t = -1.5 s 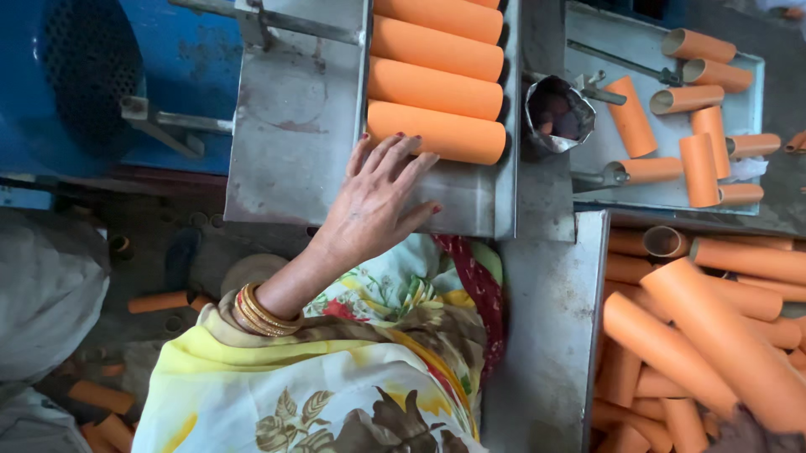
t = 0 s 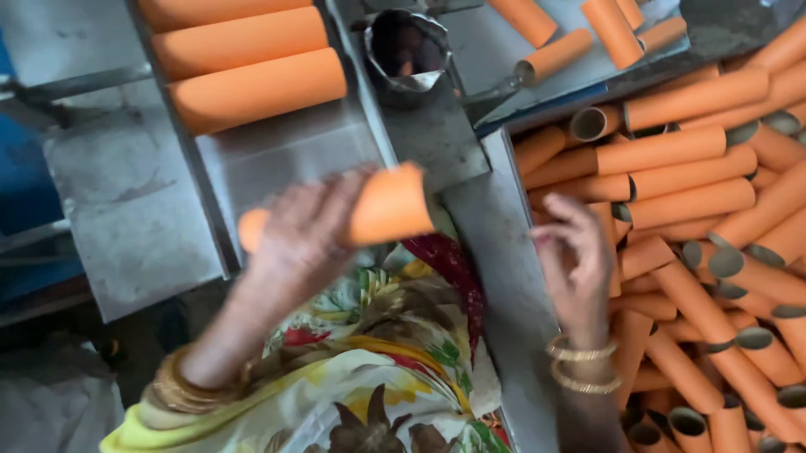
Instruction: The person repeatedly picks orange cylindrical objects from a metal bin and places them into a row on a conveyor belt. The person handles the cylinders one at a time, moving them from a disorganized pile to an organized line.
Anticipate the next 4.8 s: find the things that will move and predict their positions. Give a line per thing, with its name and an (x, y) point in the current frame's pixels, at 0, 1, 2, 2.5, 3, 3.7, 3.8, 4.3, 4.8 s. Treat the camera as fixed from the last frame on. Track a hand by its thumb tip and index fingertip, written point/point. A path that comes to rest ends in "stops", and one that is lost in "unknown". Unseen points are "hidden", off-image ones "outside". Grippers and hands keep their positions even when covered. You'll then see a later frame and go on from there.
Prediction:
orange cardboard tube: (338, 211) (264, 102) (238, 17) stops
orange cardboard tube: hidden (573, 147) (288, 97) (252, 60) stops
orange cardboard tube: hidden hidden (584, 221) (551, 264) (290, 123) (298, 125) (296, 123) (287, 121) (281, 113)
orange cardboard tube: hidden hidden hidden hidden hidden (671, 161) (668, 159) (624, 201) (462, 223)
orange cardboard tube: hidden hidden hidden hidden hidden (646, 136) (636, 136) (627, 155) (490, 164)
left hand: (346, 232)/(368, 166) (299, 157)/(284, 93) (289, 148)/(275, 78) (476, 297)/(511, 201) (297, 171)/(284, 95) (290, 155)/(272, 101) (290, 152)/(271, 98) (281, 164)/(264, 112) (280, 195)/(254, 144)
right hand: (542, 236)/(553, 209) (568, 164)/(614, 142) (580, 232)/(619, 198) (591, 329)/(641, 217) (710, 159)/(777, 144) (676, 153)/(704, 123) (665, 155)/(681, 126) (674, 166)/(682, 154) (532, 186)/(549, 150)

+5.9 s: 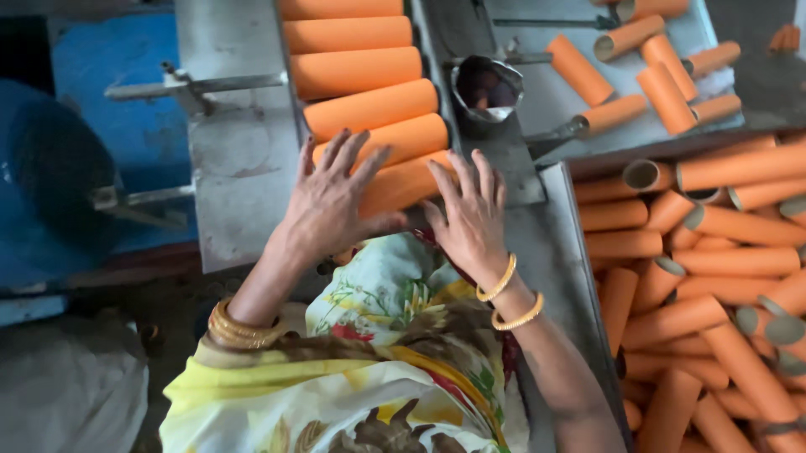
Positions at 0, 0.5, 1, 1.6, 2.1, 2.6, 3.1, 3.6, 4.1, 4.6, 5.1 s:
orange cardboard tube: (403, 184) (462, 179) (595, 50) (595, 50) (595, 50) (595, 50) (595, 50) (595, 50) (595, 50) hidden hidden
orange cardboard tube: hidden hidden hidden outside outside (565, 119) (409, 90) (564, 67) stops
orange cardboard tube: hidden hidden hidden hidden hidden hidden (645, 336) (671, 293) (364, 101) (344, 61) (344, 61)
orange cardboard tube: hidden hidden hidden hidden hidden hidden hidden (788, 257) (679, 285) (605, 233) (395, 105)
left hand: (391, 217)/(374, 149) (367, 205)/(378, 154) (506, 266)/(545, 220) (540, 305)/(586, 263) (540, 305)/(572, 231) (467, 187)/(491, 117) (358, 123)/(369, 53) (499, 297)/(558, 211) (379, 129)/(395, 68) (489, 249)/(540, 178) (369, 139)/(371, 75)
right hand: (423, 206)/(430, 163) (677, 301)/(717, 286) outside (663, 329)/(686, 321) (616, 303)/(667, 269) (666, 307)/(699, 294) (627, 354)/(668, 344) (632, 321)/(670, 263) (687, 290)/(710, 279) (694, 282)/(704, 264) (630, 238)/(646, 212)

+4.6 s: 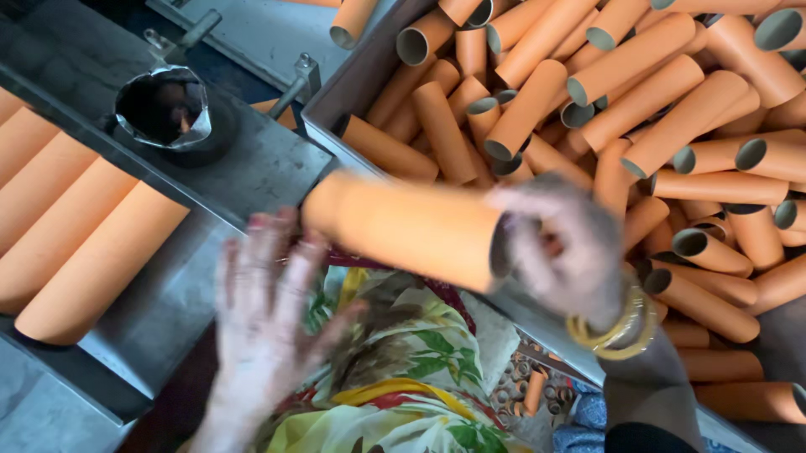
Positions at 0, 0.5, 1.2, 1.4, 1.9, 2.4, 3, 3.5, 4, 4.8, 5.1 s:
orange cardboard tube: (405, 230) (141, 259) (102, 264) (82, 280) (5, 267) (5, 267) (5, 267) (5, 267) (5, 267) (5, 267) hidden
orange cardboard tube: hidden hidden (539, 135) (483, 190) (99, 317) (76, 277) (66, 276) (2, 289) stops
orange cardboard tube: hidden hidden (495, 93) (425, 123) (171, 339) (143, 283) (141, 282) outside stops
orange cardboard tube: hidden hidden hidden hidden hidden hidden (523, 164) (169, 343) outside outside outside
orange cardboard tube: hidden hidden hidden hidden hidden hidden (561, 144) (208, 425) outside (87, 375) (104, 310)
left hand: (343, 310)/(305, 237) (162, 298)/(86, 259) (123, 304)/(60, 284) (108, 315)/(36, 299) (169, 334)/(57, 295) (168, 318)/(91, 276) (169, 318)/(88, 277) (209, 335)/(191, 254) (135, 348)/(145, 295) (207, 348)/(119, 291) (164, 339)/(77, 294)
right hand: (513, 208)/(500, 196) (484, 131)/(476, 100) (599, 116)/(586, 98) (519, 152)/(514, 129) (243, 266)/(222, 237) (348, 165)/(336, 132) (533, 181)/(525, 138) (387, 357)/(380, 304) (254, 348)/(217, 304) (228, 300)/(165, 261) (327, 214)/(293, 166)

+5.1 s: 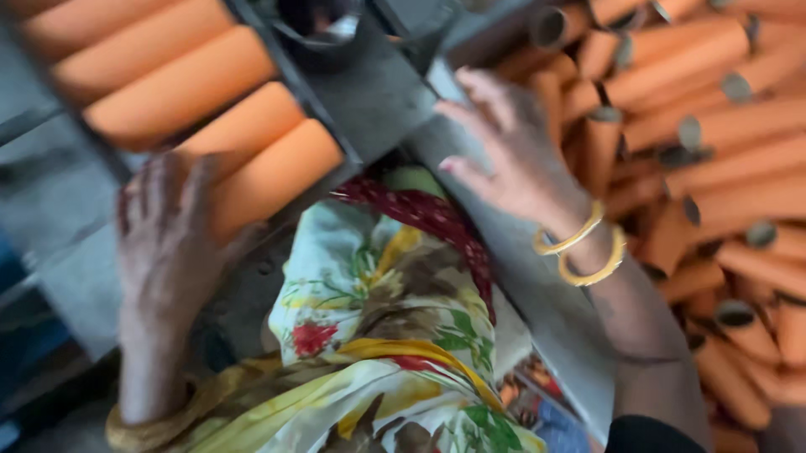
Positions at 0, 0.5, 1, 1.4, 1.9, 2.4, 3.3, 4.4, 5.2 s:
orange cardboard tube: (227, 136) (273, 105) (296, 87) (296, 87) (296, 87) (296, 87) (296, 87) hidden hidden
orange cardboard tube: (271, 179) (301, 150) (266, 25) stops
orange cardboard tube: hidden hidden (600, 185) (492, 226) (264, 161) (246, 98) stops
orange cardboard tube: (552, 125) (552, 125) (552, 125) (552, 125) (550, 115) (490, 244) (259, 158) (308, 98) (308, 98)
orange cardboard tube: hidden hidden hidden hidden hidden hidden (580, 178) (267, 169) (223, 76)
orange cardboard tube: hidden (489, 124) (489, 124) (489, 124) (489, 124) (489, 124) (489, 124) (482, 128) (433, 230)
left hand: (257, 229)/(201, 154) (258, 212)/(203, 150) (319, 229)/(300, 168) (390, 257)/(433, 208) (239, 211)/(203, 149) (407, 264)/(434, 228) (254, 223)/(213, 159) (248, 219)/(209, 150) (400, 262)/(413, 188)
right hand: (452, 169)/(448, 111) (561, 233)/(577, 211) (588, 221)/(623, 181) (507, 313)/(521, 204) (569, 166)/(574, 127) (578, 235)/(566, 212) (562, 197)/(579, 174) (493, 172)/(513, 132) (543, 273)/(536, 176)

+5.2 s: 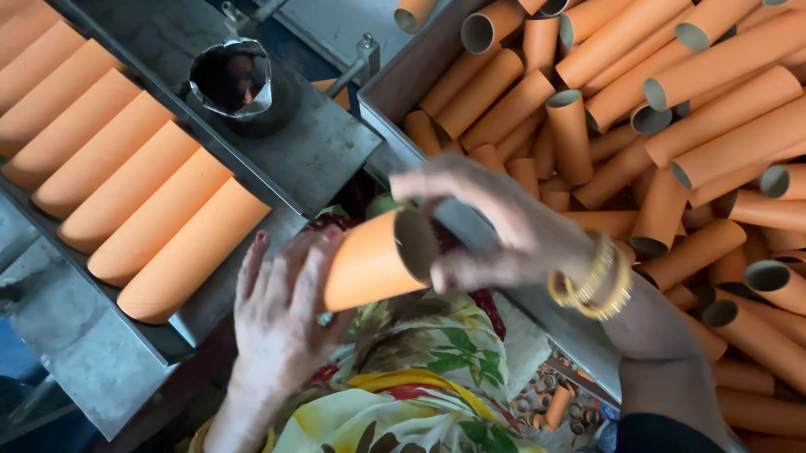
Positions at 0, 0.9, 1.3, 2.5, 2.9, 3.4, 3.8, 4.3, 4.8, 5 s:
orange cardboard tube: (371, 260) (156, 216) (156, 216) (156, 216) (156, 216) hidden hidden hidden hidden hidden
orange cardboard tube: hidden (544, 110) (391, 279) (178, 247) (198, 224) (198, 224) hidden hidden hidden hidden
orange cardboard tube: hidden hidden (591, 215) (598, 203) (498, 230) (246, 248) (224, 229) (141, 215) stops
orange cardboard tube: hidden hidden hidden hidden hidden (602, 205) (618, 181) (411, 290) (220, 254) (192, 253)
left hand: (346, 298)/(322, 233) (279, 289)/(226, 232) (359, 319)/(341, 249) (255, 285)/(212, 240) (403, 317)/(389, 251) (292, 286)/(259, 227) (283, 281)/(246, 223) (378, 320)/(365, 252) (222, 291)/(181, 252) (250, 287)/(213, 248)
right hand: (445, 287)/(415, 197) (547, 143)/(572, 135) (455, 312)/(453, 291) (592, 217)/(592, 201) (560, 280)/(567, 273) (634, 184)/(674, 153) (609, 179)/(634, 146) (447, 320)/(441, 256) (602, 148)/(625, 127) (602, 128)/(621, 124)

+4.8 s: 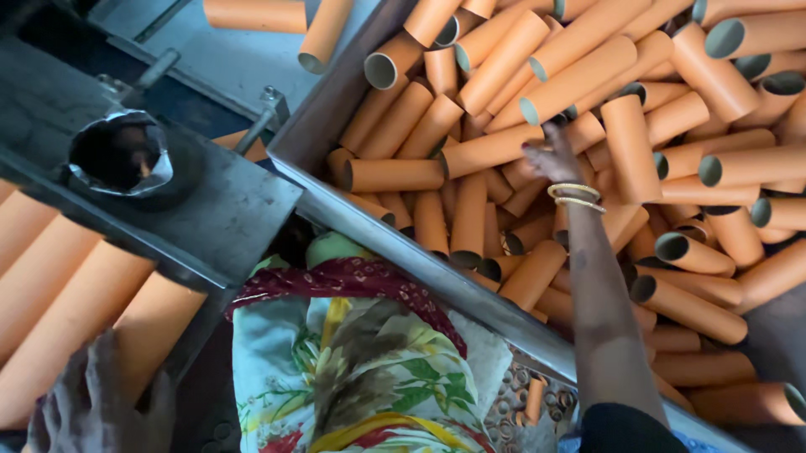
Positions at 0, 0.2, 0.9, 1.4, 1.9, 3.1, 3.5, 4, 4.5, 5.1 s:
orange cardboard tube: (151, 333) (113, 345) (33, 373) (33, 373) (33, 373) (33, 373) hidden hidden hidden hidden
orange cardboard tube: (494, 150) (499, 148) (226, 323) (153, 319) (87, 353) (87, 353) (87, 353) (87, 353) hidden hidden
orange cardboard tube: hidden hidden hidden (481, 191) (329, 324) hidden (114, 336) stops
orange cardboard tube: hidden hidden hidden hidden hidden (447, 280) (264, 331) (186, 336) (107, 334) (107, 334)
orange cardboard tube: hidden hidden hidden hidden hidden hidden hidden (541, 229) (536, 307) (176, 335)
left hand: (161, 373)/(101, 343) (192, 362)/(138, 333) (230, 371)/(179, 314) (180, 365)/(115, 323) (305, 373)/(276, 311) (340, 375)/(292, 329) (259, 372)/(210, 322) (194, 380)/(142, 356) (363, 381)/(330, 325) (184, 384)/(119, 355)
right hand: (521, 147)/(537, 124) (516, 131)/(532, 124) (461, 236)/(449, 193) (507, 196)/(491, 173) (384, 245)/(356, 230) (409, 324)/(406, 259) (535, 251)/(524, 213) (533, 282)/(515, 264) (508, 319)/(523, 257) (583, 238)/(590, 188)

